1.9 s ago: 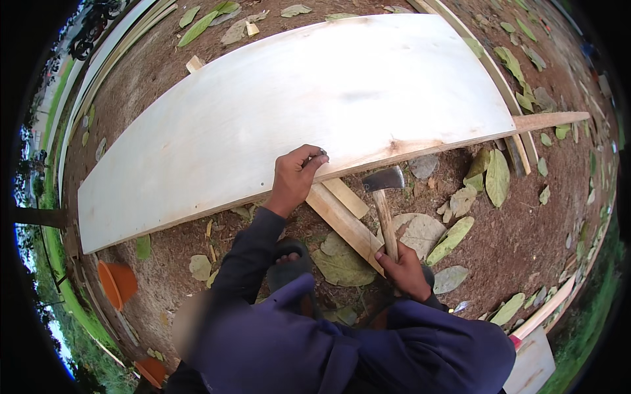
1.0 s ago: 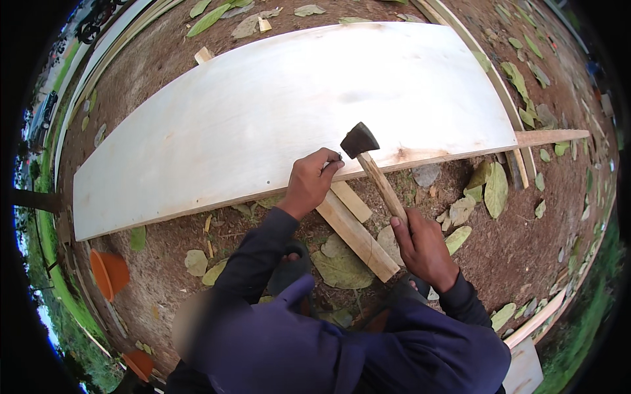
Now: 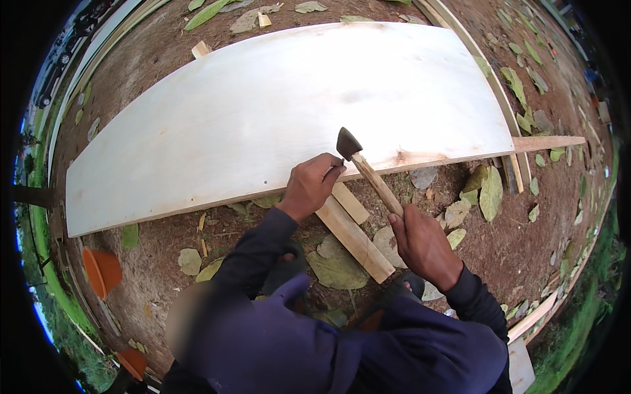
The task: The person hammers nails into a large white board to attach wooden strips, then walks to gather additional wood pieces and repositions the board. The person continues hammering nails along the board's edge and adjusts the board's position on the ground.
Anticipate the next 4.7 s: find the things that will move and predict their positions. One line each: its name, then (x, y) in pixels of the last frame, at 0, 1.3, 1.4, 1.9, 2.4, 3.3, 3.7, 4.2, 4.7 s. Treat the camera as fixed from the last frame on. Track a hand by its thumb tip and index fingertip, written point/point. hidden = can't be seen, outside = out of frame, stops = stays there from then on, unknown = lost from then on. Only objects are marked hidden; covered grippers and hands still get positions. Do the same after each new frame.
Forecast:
hatchet with wooden handle: (366, 168) (375, 160) (370, 170) (383, 148) (445, 119) (428, 135) (386, 169) (409, 167) (430, 131)
left hand: (341, 168)/(337, 163) (305, 150)/(308, 145) (307, 151)/(311, 144) (299, 147)/(305, 144) (300, 147)/(310, 141) (296, 141)/(293, 137) (243, 175)/(243, 167) (130, 276)/(125, 282) (112, 274)/(102, 285)
right hand: (390, 216)/(402, 214) (394, 212)/(407, 213) (397, 216)/(412, 219) (405, 205)/(416, 209) (443, 213)/(443, 209) (409, 214)/(418, 209) (394, 217)/(405, 219) (423, 198)/(430, 204) (453, 151)/(466, 156)

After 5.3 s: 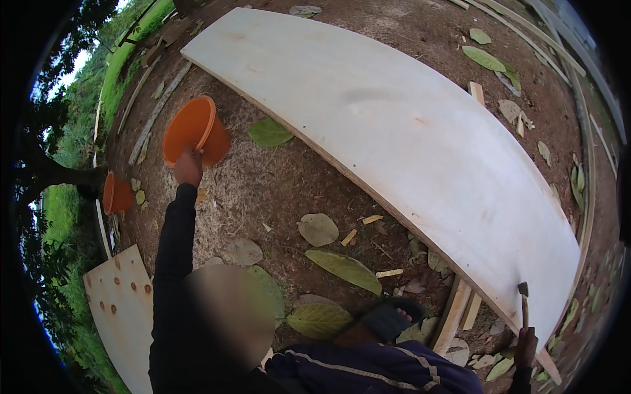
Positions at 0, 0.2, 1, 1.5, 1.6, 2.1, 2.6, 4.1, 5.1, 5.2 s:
hatchet with wooden handle: (525, 306) (524, 305) (513, 303) (505, 302) (504, 302) (500, 302) (494, 310) (494, 316) (516, 335) (517, 337)
orange bucket of nails: (196, 134) (219, 169) (280, 235) stops
small bunch of nails: hidden hidden hidden hidden hidden hidden hidden (259, 232) (493, 343) (493, 344)
left hand: (200, 149)/(195, 150) (228, 205)/(221, 201) (273, 225)/(269, 217) (268, 218)/(271, 213) (260, 210)/(258, 209) (254, 213)/(252, 212) (253, 206)/(253, 208) (253, 226)/(259, 216) (497, 344)/(500, 335) (497, 344)/(500, 335)
right hand: (524, 330)/(525, 336) (520, 330)/(520, 338) (510, 329)/(510, 336) (502, 333)/(505, 338) (500, 333)/(503, 339) (493, 332)/(492, 338) (482, 338)/(479, 343) (478, 341)/(472, 348) (482, 356)/(480, 352) (483, 357)/(480, 354)

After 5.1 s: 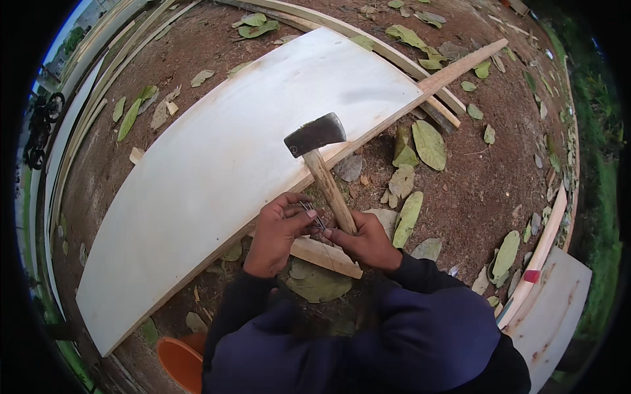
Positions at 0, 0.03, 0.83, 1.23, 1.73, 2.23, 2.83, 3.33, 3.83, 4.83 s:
hatchet with wooden handle: (320, 171) (328, 167) (349, 175) (349, 180) (354, 209) (338, 152) (333, 140) (345, 139) (331, 157) (335, 152)
small bunch of nails: (312, 214) (316, 213) (334, 231) (327, 209) hidden hidden hidden hidden hidden hidden
steel nail: hidden hidden (344, 230) (332, 207) (308, 152) (310, 154) (312, 154) (312, 152) (314, 154) (317, 151)
left hand: (311, 211)/(310, 198) (315, 209)/(312, 197) (338, 236)/(336, 230) (331, 211)/(328, 207) (308, 156)/(307, 155) (310, 157)/(308, 155) (311, 157)/(310, 156) (311, 156)/(309, 156) (312, 156)/(310, 154) (317, 154)/(315, 154)
right hand: (323, 234)/(325, 230) (328, 230)/(331, 228) (351, 227)/(352, 230) (353, 227)/(354, 230) (363, 251)/(365, 253) (365, 196)/(376, 198) (362, 183)/(375, 184) (369, 179)/(381, 185) (363, 190)/(377, 193) (366, 186)/(380, 188)

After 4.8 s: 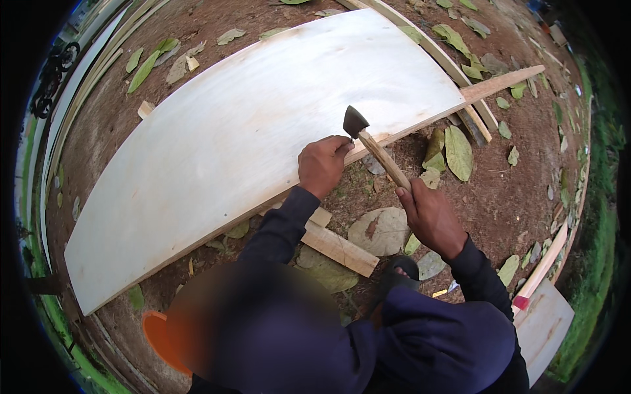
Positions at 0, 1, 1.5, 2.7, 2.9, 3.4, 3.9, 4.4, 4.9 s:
hatchet with wooden handle: (375, 148) (386, 121) (421, 82) (385, 129) (580, 172) (374, 156) (373, 152) (384, 204) (385, 220)
small bunch of nails: hidden hidden hidden hidden hidden hidden hidden (268, 233) (228, 238)
left hand: (351, 144)/(348, 143) (345, 142)/(343, 140) (315, 134)/(323, 134) (307, 136)/(314, 132) (304, 137)/(311, 132) (296, 129)/(300, 123) (293, 129)/(298, 124) (265, 208)/(279, 217) (210, 220)/(222, 226)
right hand: (401, 191)/(414, 195) (410, 181)/(419, 183) (436, 171)/(442, 175) (408, 188)/(418, 188) (460, 185)/(447, 178) (405, 187)/(413, 187) (393, 194)/(405, 196) (403, 230)/(414, 220) (316, 227)/(324, 210)

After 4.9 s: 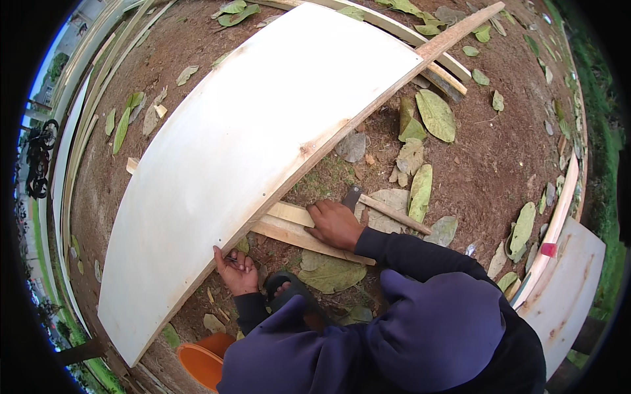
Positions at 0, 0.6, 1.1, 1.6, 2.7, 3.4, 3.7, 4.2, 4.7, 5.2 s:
hatchet with wooden handle: (379, 206) (379, 206) (379, 206) (379, 206) hidden (373, 211) (416, 154) (430, 70) (416, 75) (420, 68)
short wooden block: (293, 214) (356, 148) (387, 119) stops
small bunch of nails: (234, 261) (227, 268) (230, 267) (293, 248) (367, 198) hidden hidden hidden hidden hidden
steel nail: hidden hidden hidden hidden (378, 199) (394, 65) (393, 66) stops
left hand: (213, 248)/(225, 252) (206, 253)/(217, 252) (210, 252)/(222, 250) (289, 238)/(295, 232) (371, 198)/(374, 193) (390, 69)/(387, 71) (389, 70)/(386, 72) (389, 73)/(387, 74) stops
right hand: (310, 230)/(313, 211) (366, 170)/(372, 150) (394, 135)/(404, 123) (346, 230)/(349, 221) (380, 208)/(379, 203) (410, 235)/(415, 229) (435, 197)/(426, 201) (451, 117)/(452, 119) (443, 118)/(451, 124) (447, 109)/(453, 115)

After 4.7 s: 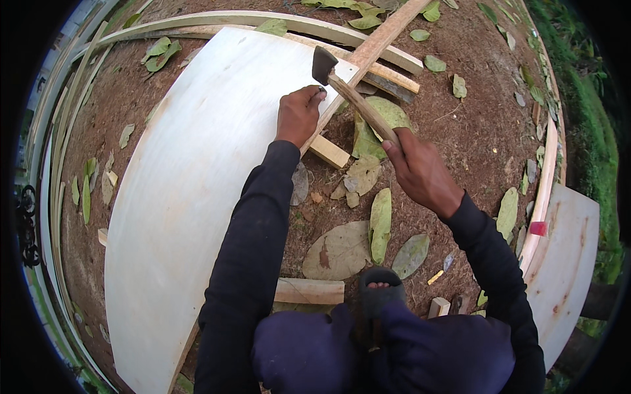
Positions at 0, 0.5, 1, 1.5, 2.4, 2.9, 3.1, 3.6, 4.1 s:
hatchet with wooden handle: (348, 93) (351, 83) (355, 63) (363, 90) (382, 117) outside (374, 20) (422, 18) (411, 41)
left hand: (322, 94)/(319, 93) (324, 95)/(320, 92) (325, 95)/(320, 93) (306, 95)/(307, 85) (264, 169)/(257, 158) (264, 163)/(254, 149) stops
right hand: (388, 145)/(399, 147) (390, 133)/(400, 137) (393, 128)/(403, 131) (394, 152)/(399, 150) (395, 186)/(395, 188) (397, 90)/(405, 107) (389, 110)/(399, 124) (402, 100)/(411, 116) (401, 122)/(408, 131)

